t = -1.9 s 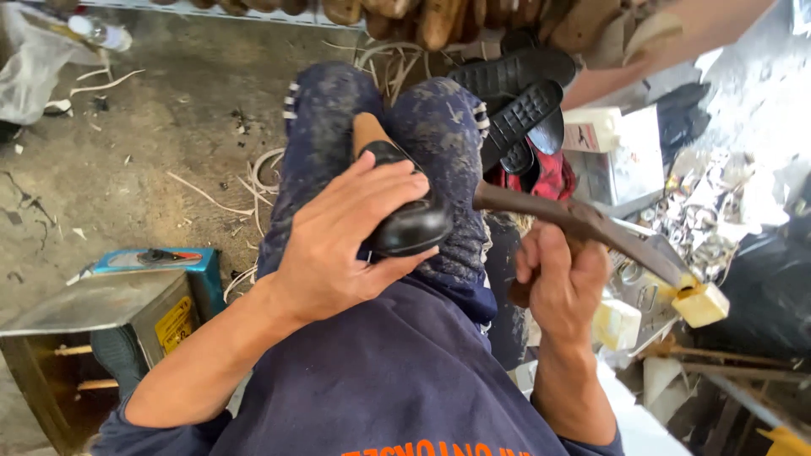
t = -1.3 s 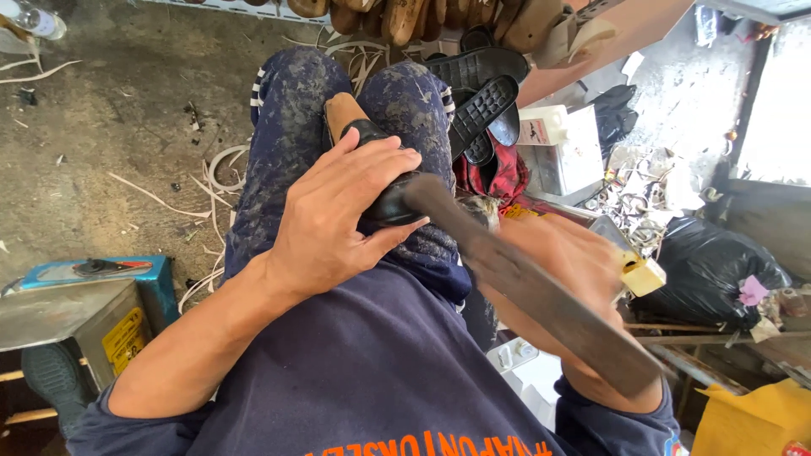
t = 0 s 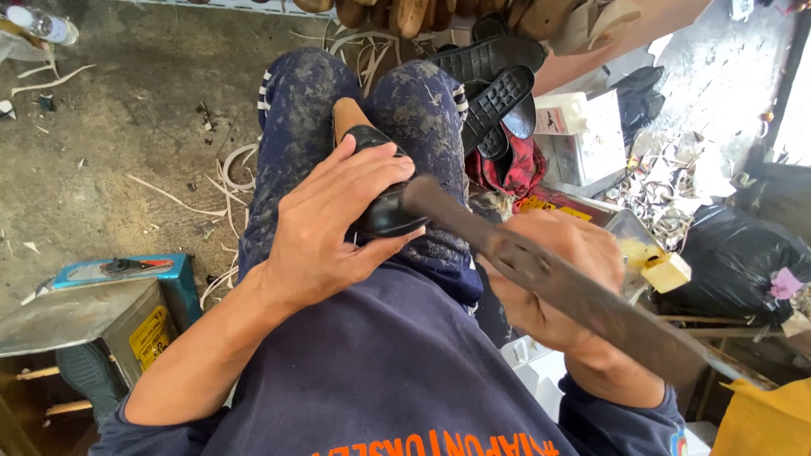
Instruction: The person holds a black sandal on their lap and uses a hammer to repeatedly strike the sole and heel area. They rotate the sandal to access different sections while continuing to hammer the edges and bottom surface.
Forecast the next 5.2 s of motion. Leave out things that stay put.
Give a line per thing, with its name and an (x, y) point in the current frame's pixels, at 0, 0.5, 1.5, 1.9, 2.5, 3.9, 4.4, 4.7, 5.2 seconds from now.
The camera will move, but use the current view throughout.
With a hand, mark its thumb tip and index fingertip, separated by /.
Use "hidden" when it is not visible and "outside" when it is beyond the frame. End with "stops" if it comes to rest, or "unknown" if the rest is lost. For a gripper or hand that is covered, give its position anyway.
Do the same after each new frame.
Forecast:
black sandal on wooden last: (374, 171) (373, 168) (356, 168) (351, 164) (344, 160) (303, 113) (287, 112) (287, 108) (240, 178)
rusty hammer with wooden handle: (526, 266) (514, 272) (487, 271) (483, 270) (470, 251) (366, 166) (387, 169) (391, 177) (477, 209)
left hand: (423, 227)/(408, 169) (418, 221)/(402, 164) (380, 234)/(362, 175) (373, 233)/(354, 171) (355, 228)/(332, 166) (183, 25)/(304, 95) (153, 20)/(261, 73) (146, 19)/(255, 71) outside/(116, 150)
right hand: (507, 261)/(508, 245) (481, 257)/(487, 274) (457, 259)/(468, 254) (452, 256)/(460, 253) (442, 242)/(450, 250) (372, 171)/(372, 160) (375, 172)/(388, 174) (379, 181)/(391, 181) (449, 216)/(452, 232)

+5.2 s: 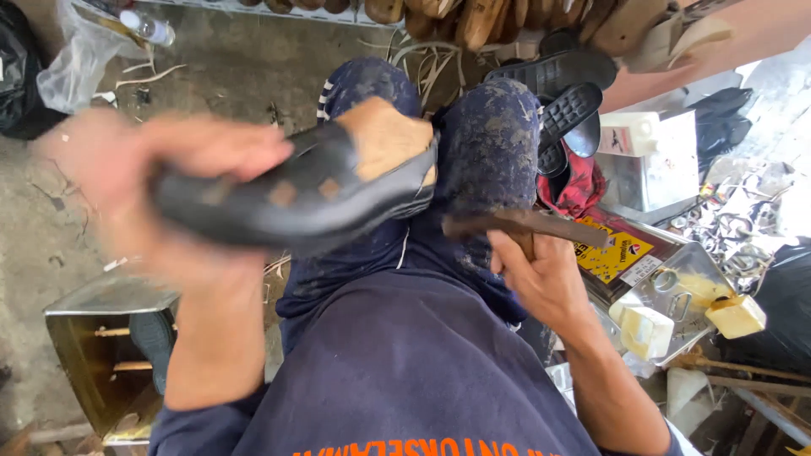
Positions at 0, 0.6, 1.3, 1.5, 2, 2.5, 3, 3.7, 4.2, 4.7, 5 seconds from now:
black sandal on wooden last: (304, 184) (346, 198) (313, 189) (311, 174) (330, 182) (412, 168) (427, 170) (416, 165) (421, 164) (425, 164) (431, 163)
rusty hammer with wooden handle: (522, 228) (508, 287) (503, 306) (504, 293) (504, 293) (500, 289) (589, 260) (578, 237) (601, 215) (596, 207) (635, 228)
left hand: (118, 149)/(206, 154) (301, 165)/(356, 150) (250, 155)/(334, 135) (248, 149)/(300, 137) (281, 172)/(301, 151) (474, 218)/(489, 163) (529, 195)/(490, 156) (523, 189)/(480, 157) (524, 186)/(484, 151) (526, 187)/(485, 152) (531, 188)/(485, 157)
right hand: (492, 232)/(494, 248) (499, 291)/(526, 293) (526, 264)/(521, 250) (538, 260)/(530, 234) (479, 274)/(510, 231) (506, 280)/(525, 281) (567, 257)/(573, 245) (542, 223)/(549, 217) (567, 205)/(579, 194) (569, 202)/(573, 189) (595, 218)/(592, 215)

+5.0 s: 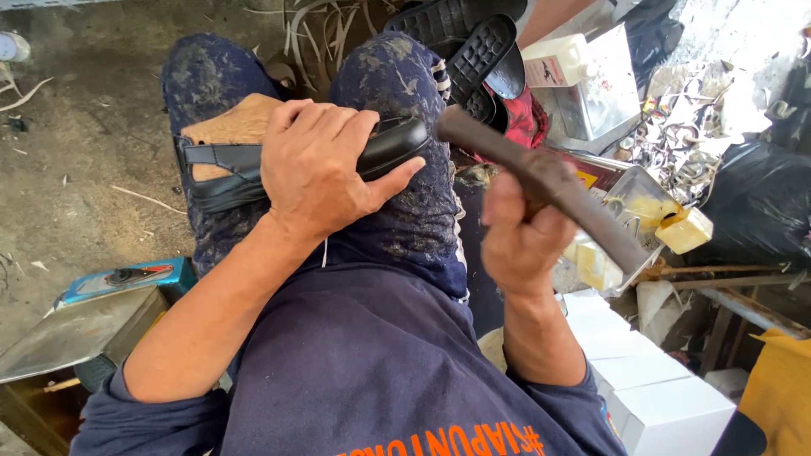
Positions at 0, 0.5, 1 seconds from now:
rusty hammer with wooden handle: (545, 181) (519, 160) (531, 139)
left hand: (424, 158)/(368, 131) (429, 162)/(375, 125) (416, 192)/(361, 127)
right hand: (500, 179)/(499, 175) (483, 158)/(487, 137) (501, 136)/(494, 159)

